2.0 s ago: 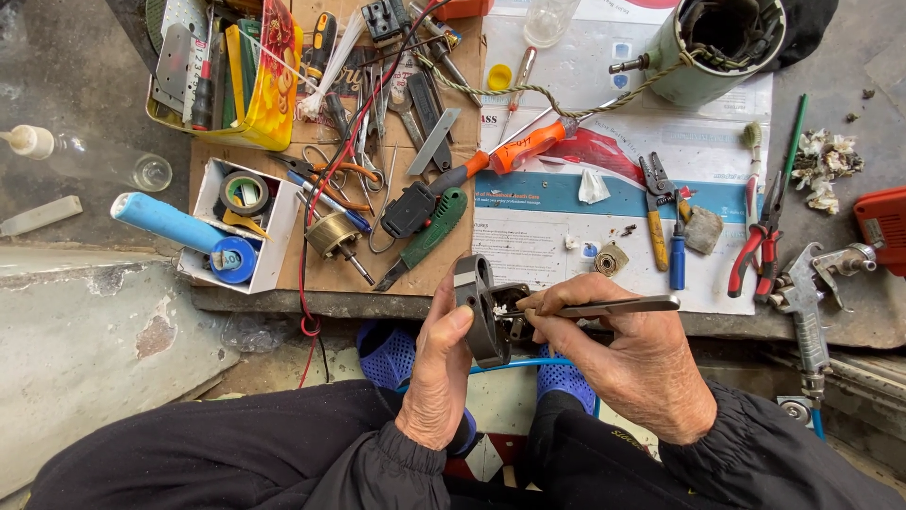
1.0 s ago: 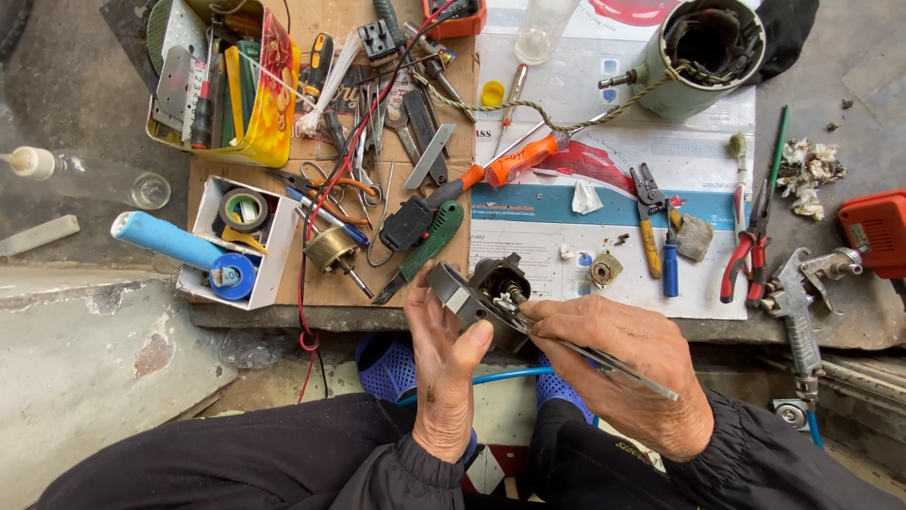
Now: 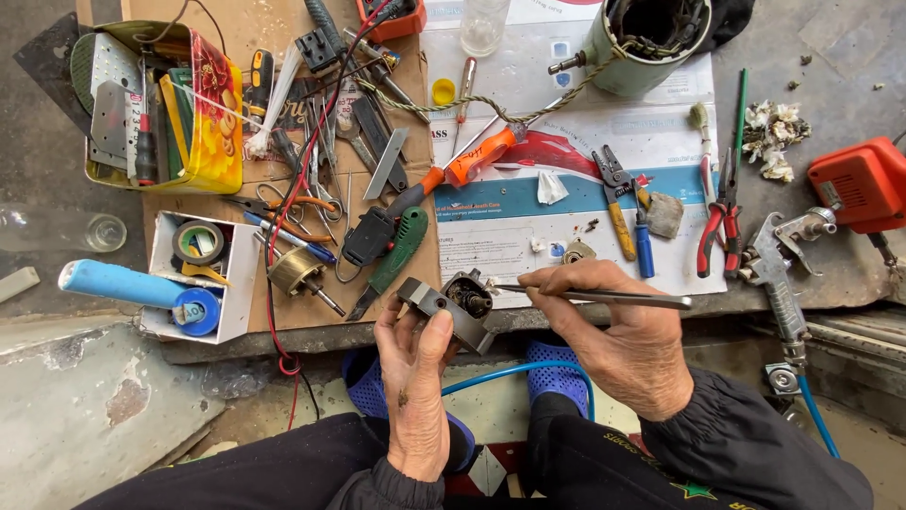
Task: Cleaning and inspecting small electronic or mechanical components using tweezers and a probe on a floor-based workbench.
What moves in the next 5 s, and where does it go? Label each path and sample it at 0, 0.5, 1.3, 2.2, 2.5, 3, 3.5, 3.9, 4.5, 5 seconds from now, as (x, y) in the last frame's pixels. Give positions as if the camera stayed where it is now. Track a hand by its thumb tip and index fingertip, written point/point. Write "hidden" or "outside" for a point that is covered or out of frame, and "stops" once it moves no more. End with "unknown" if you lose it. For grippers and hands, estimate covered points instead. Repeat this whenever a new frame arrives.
grey metal motor gearbox housing: (452, 307) (458, 319) (468, 329) (475, 327) (473, 326) (468, 322) (471, 320) (476, 315) (477, 296) (467, 287)
long metal tweezers: (595, 295) (545, 301) (537, 296) (527, 277) (530, 280) (533, 269) (589, 262) (610, 261) outside outside
small greasy tissue wad: (491, 285) (475, 297) hidden hidden hidden (507, 320) (517, 315) (533, 301) hidden hidden
left hand: (437, 325)/(408, 291) (442, 325)/(425, 289) (464, 338)/(431, 289) (477, 340)/(442, 282) (466, 336)/(444, 282) (448, 324)/(437, 285) (443, 321)/(450, 294) (448, 318)/(453, 291) (447, 286)/(455, 275) (434, 281)/(448, 270)
right hand: (538, 308)/(549, 291) (507, 318)/(500, 298) (516, 320)/(512, 305) (512, 311)/(516, 298) (514, 311)/(519, 302) (514, 305)/(519, 296) (554, 292)/(558, 277) (593, 270)/(593, 261) (897, 146)/outside (887, 111)/(904, 113)

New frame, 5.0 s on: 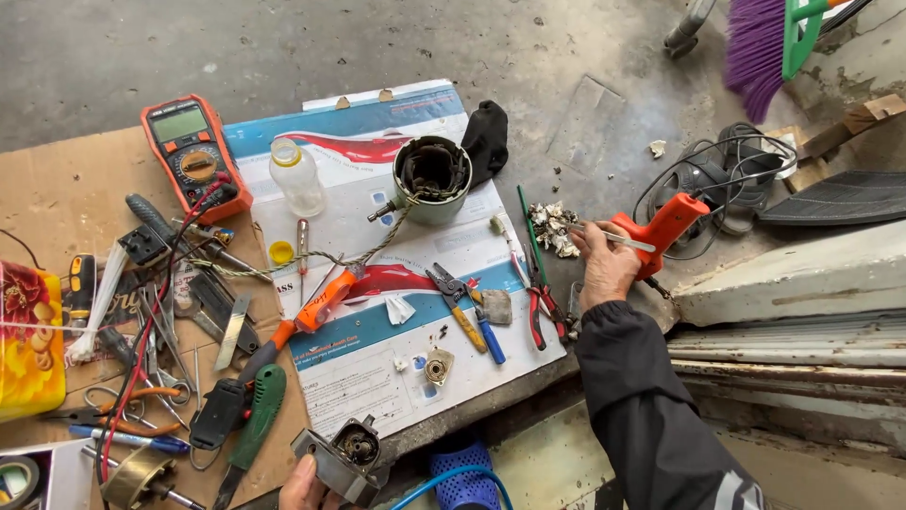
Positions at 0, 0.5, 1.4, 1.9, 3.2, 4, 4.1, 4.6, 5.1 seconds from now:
grey metal motor gearbox housing: (344, 456) (332, 455) (334, 462) (337, 462) (342, 434) (297, 380) (289, 375) (317, 374) (317, 374)
long metal tweezers: (614, 238) (651, 317) (550, 245) (575, 242) (607, 253) (580, 252) (581, 254) (585, 280) (596, 266)
thin green paintbrush: (531, 237) (531, 237) (534, 211) (552, 215) (575, 215) (527, 223) (526, 227) (511, 246) (500, 263)
left hand: (305, 465)/(322, 444) (287, 456)/(310, 441) (285, 463)/(312, 448) (293, 457)/(317, 448) (305, 436)/(324, 417) (282, 357)/(253, 369) (269, 356)/(249, 361) (530, 279)/(510, 270) (529, 272)/(517, 277)
right hand: (590, 227)/(600, 225) (660, 292)/(622, 297) (555, 261)/(556, 260) (573, 255)/(580, 239) (591, 264)/(592, 252) (560, 265)/(555, 249) (562, 269)/(555, 253) (557, 284)/(559, 278) (574, 278)/(557, 285)

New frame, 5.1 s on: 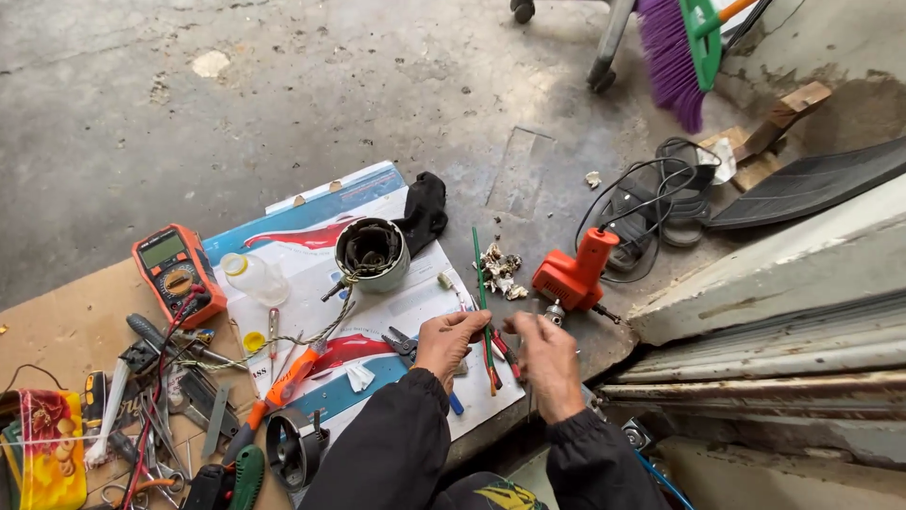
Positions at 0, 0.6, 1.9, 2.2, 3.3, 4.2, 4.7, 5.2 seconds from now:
long metal tweezers: (534, 305) (545, 282) (531, 288) (543, 290) (541, 275) (534, 280) (536, 289) (543, 298)
left hand: (489, 316)/(484, 321) (492, 313)/(486, 318) (485, 304)/(485, 311) (478, 299)/(480, 305) (487, 302)/(492, 310) (470, 305)/(479, 310) stops
right hand: (519, 318)/(509, 326) (543, 285)/(544, 282) (528, 294)/(530, 291) (541, 293)/(540, 290) (536, 280)/(533, 276) (536, 284)/(532, 279) (537, 292)/(533, 287) (550, 306)/(546, 299)

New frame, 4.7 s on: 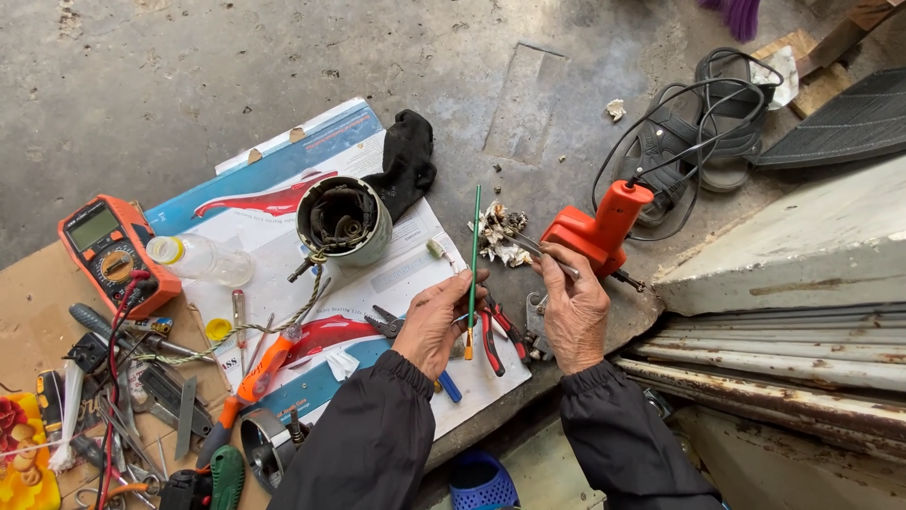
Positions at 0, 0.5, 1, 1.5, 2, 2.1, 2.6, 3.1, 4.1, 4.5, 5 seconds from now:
long metal tweezers: (545, 256) (553, 271) (503, 334) (494, 352) stops
thin green paintbrush: (474, 272) (472, 271) (386, 337) outside outside outside outside (324, 494) (359, 450) (364, 474) outside
white tissue piece: (341, 364) (341, 364) (341, 364) (341, 364) (341, 364) (339, 362) (303, 497) (330, 489) (342, 476) (353, 461) (363, 447)
left hand: (467, 272)/(481, 272) (465, 272)/(479, 271) (376, 347)/(397, 343) outside outside outside outside/(316, 506) (353, 498)/(352, 477) (386, 467)/(377, 462) (383, 494)/(371, 492) outside/(395, 507)
right hand: (546, 255)/(542, 248) (562, 275)/(557, 266) (510, 385)/(500, 355) (405, 449)/(388, 434) (351, 350)/(360, 342) (357, 349)/(366, 345) (335, 478)/(333, 448) (357, 450)/(354, 429) (363, 451)/(357, 433) (378, 438)/(369, 421) (394, 427)/(381, 412)

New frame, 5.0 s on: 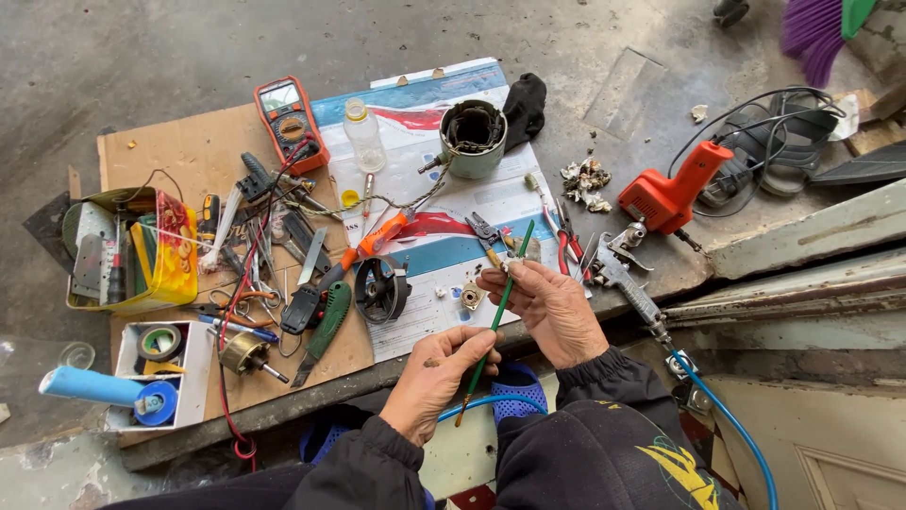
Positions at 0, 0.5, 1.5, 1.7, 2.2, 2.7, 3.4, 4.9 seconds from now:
grey metal motor gearbox housing: (381, 290) (381, 290) (381, 290) (381, 290) (381, 290) (381, 290) (388, 289) (390, 371)
thin green paintbrush: (495, 322) (504, 301) (472, 226) (474, 217) (479, 188) (463, 191) stops
white tissue piece: (507, 264) (531, 221) hidden hidden (603, 153) (518, 227) (549, 283) (456, 336)
left hand: (489, 339)/(498, 341) (502, 317)/(504, 317) (474, 227)/(468, 227) (464, 231)/(463, 231) (473, 198)/(471, 193) (511, 251)/(507, 240) (396, 264)/(356, 288) (380, 395)/(367, 343)
right hand: (519, 270)/(502, 266) (537, 231)/(524, 228) (616, 174)/(615, 170) (614, 170)/(615, 165) (600, 177)/(600, 175) (523, 250)/(525, 248) (560, 291)/(567, 286) (475, 347)/(472, 339)

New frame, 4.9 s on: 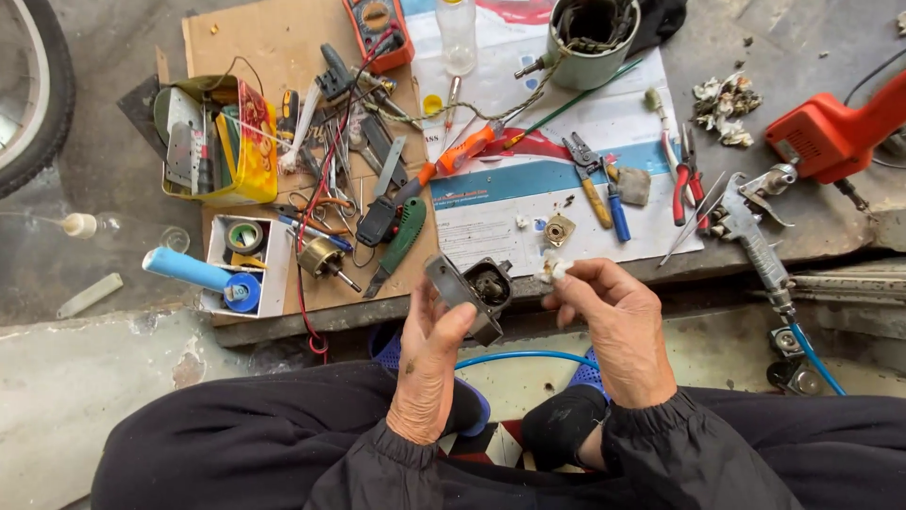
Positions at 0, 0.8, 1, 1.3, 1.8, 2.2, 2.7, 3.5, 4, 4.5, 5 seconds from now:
grey metal motor gearbox housing: (471, 293) (478, 298) (473, 301) (472, 309) (474, 309) (473, 304) (470, 302) (402, 358) (402, 357) (416, 361) (417, 359)
long metal tweezers: (694, 218) (694, 218) (694, 218) (694, 218) (694, 218) (694, 218) (695, 226) (645, 311) (574, 356) (533, 365) (527, 367)
white tissue piece: (553, 271) (537, 277) (532, 282) (527, 290) (507, 291) (503, 288) (498, 282) (434, 337) (440, 347) stops
left hand: (463, 316)/(451, 262) (439, 297)/(457, 265) (449, 298)/(443, 269) (465, 305)/(441, 270) (467, 305)/(447, 270) (461, 297)/(444, 269) (451, 295)/(448, 273) (373, 343)/(397, 313) (385, 345)/(392, 304) (400, 346)/(403, 309) (400, 344)/(403, 310)
right hand: (564, 284)/(561, 275) (546, 293)/(543, 282) (545, 297)/(541, 287) (541, 303)/(537, 290) (533, 313)/(532, 297) (716, 218)/(715, 233) (686, 246)/(693, 252) (638, 305)/(620, 292) (555, 370)/(567, 340) (505, 384)/(515, 354) (500, 386)/(508, 358)

